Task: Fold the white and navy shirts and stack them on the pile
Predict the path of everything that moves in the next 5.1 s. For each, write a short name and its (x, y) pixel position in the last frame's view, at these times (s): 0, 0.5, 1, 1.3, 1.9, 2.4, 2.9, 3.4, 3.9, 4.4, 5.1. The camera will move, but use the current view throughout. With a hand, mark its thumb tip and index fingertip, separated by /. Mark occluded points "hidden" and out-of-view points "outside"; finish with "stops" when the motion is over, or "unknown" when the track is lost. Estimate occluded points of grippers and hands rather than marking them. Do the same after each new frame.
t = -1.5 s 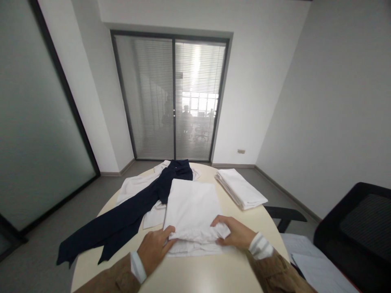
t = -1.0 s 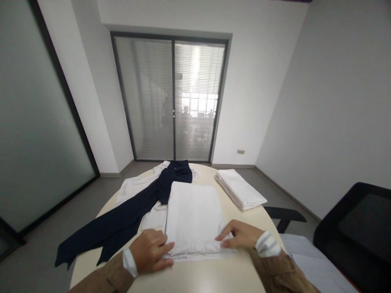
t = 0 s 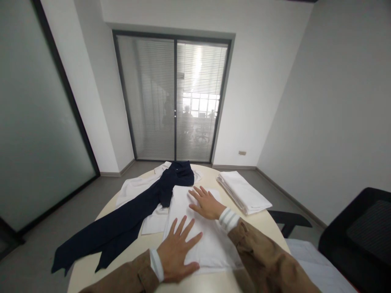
white shirt: (199, 228) (192, 230) (195, 229) (197, 230) (198, 214) (197, 214) (198, 214) (199, 214) (202, 216) (198, 219) (199, 217)
left hand: (196, 269)/(203, 234) (189, 202)/(190, 194) (181, 198)/(178, 189) (179, 196)/(178, 184) (185, 197)/(182, 191) (178, 204)/(181, 190) (180, 198)/(180, 193) (175, 197)/(172, 199) (197, 215)/(196, 198) unknown
right hand: (190, 207)/(189, 192) (188, 204)/(186, 193) (207, 198)/(215, 190) (215, 197)/(218, 185) (218, 193)/(219, 185) (215, 204)/(213, 189) (218, 204)/(215, 197) (217, 203)/(222, 206) (213, 190)/(206, 187) (200, 207)/(200, 199) (215, 200)/(215, 197)

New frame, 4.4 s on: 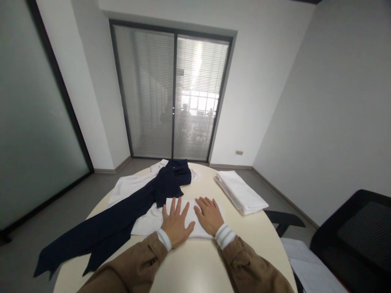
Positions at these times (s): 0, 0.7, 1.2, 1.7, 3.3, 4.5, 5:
white shirt: (194, 220) (196, 218) (198, 215) (201, 211) (237, 184) (243, 185) (243, 185)
navy button-up shirt: (123, 214) (123, 214) (123, 214) (123, 214) (123, 214) (158, 221) (169, 216)
right hand: (197, 206)/(196, 199) (212, 200)/(212, 197) (219, 204)/(218, 194) unknown

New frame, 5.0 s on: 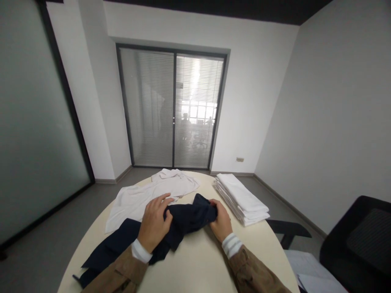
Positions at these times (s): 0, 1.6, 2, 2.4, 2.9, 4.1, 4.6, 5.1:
navy button-up shirt: (169, 226) (178, 241) (177, 216) (174, 228) (176, 223) (178, 232) (181, 238) (186, 247)
left hand: (172, 212)/(175, 199) (164, 205)/(166, 200) (154, 178)/(148, 173) (157, 200)/(149, 207) (162, 197)/(160, 194) (148, 203)/(148, 199) (152, 216)/(146, 201) (149, 206)/(145, 203)
right hand: (210, 215)/(208, 203) (222, 200)/(218, 196) (219, 180)/(222, 171) (210, 209)/(213, 212) (212, 219)/(210, 217) (215, 210)/(212, 210) (220, 240)/(209, 217) (245, 269)/(235, 249)

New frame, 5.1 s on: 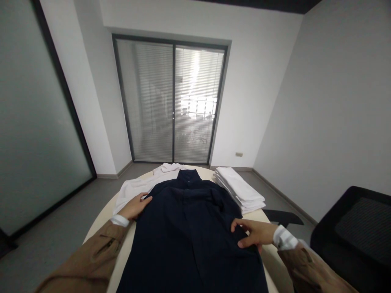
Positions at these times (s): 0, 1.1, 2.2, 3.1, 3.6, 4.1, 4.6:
navy button-up shirt: (188, 232) (184, 226) (182, 216) (181, 222) (179, 222) (182, 222) (186, 220)
left hand: (152, 196)/(148, 194) (162, 189)/(157, 183) (161, 178)/(156, 174) unknown
right hand: (242, 249)/(233, 233) (230, 236)/(226, 225) (204, 183)/(210, 172) (193, 212)/(192, 196) (177, 218)/(178, 202) (164, 217)/(163, 201) (222, 188)/(221, 190)

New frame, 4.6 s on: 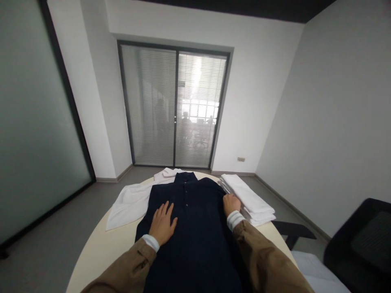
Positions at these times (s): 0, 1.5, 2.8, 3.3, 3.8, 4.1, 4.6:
navy button-up shirt: (189, 234) (188, 233) (184, 237) (186, 235) (193, 235) (197, 237) (197, 239)
left hand: (174, 218)/(173, 205) (176, 217)/(173, 203) (160, 204)/(160, 193) (181, 220)/(182, 205) (187, 235)/(189, 215) (191, 256)/(201, 246) (187, 238)/(186, 219)
right hand: (229, 198)/(227, 200) (204, 202)/(207, 195) (171, 209)/(168, 204) (175, 199)/(177, 197) unknown

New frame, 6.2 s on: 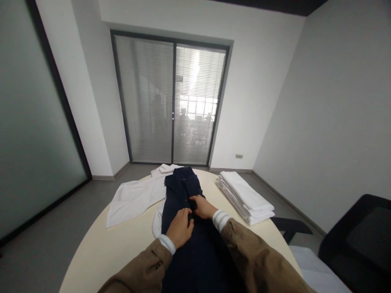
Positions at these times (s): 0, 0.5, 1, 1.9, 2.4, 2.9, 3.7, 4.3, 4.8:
navy button-up shirt: (197, 232) (197, 236) (195, 239) (193, 242) (190, 238) (188, 226) (186, 220) (189, 235) (189, 237)
left hand: (192, 219)/(193, 212) (195, 224)/(199, 210) (193, 217)/(192, 210) (180, 215)/(180, 205) (170, 207)/(171, 202) unknown
right hand: (195, 212)/(190, 199) (199, 222)/(205, 225) (207, 254)/(217, 250) (209, 226)/(212, 223) (206, 222)/(209, 214) (200, 191)/(199, 187) (193, 191)/(197, 182) (202, 234)/(201, 219) (208, 234)/(204, 231)

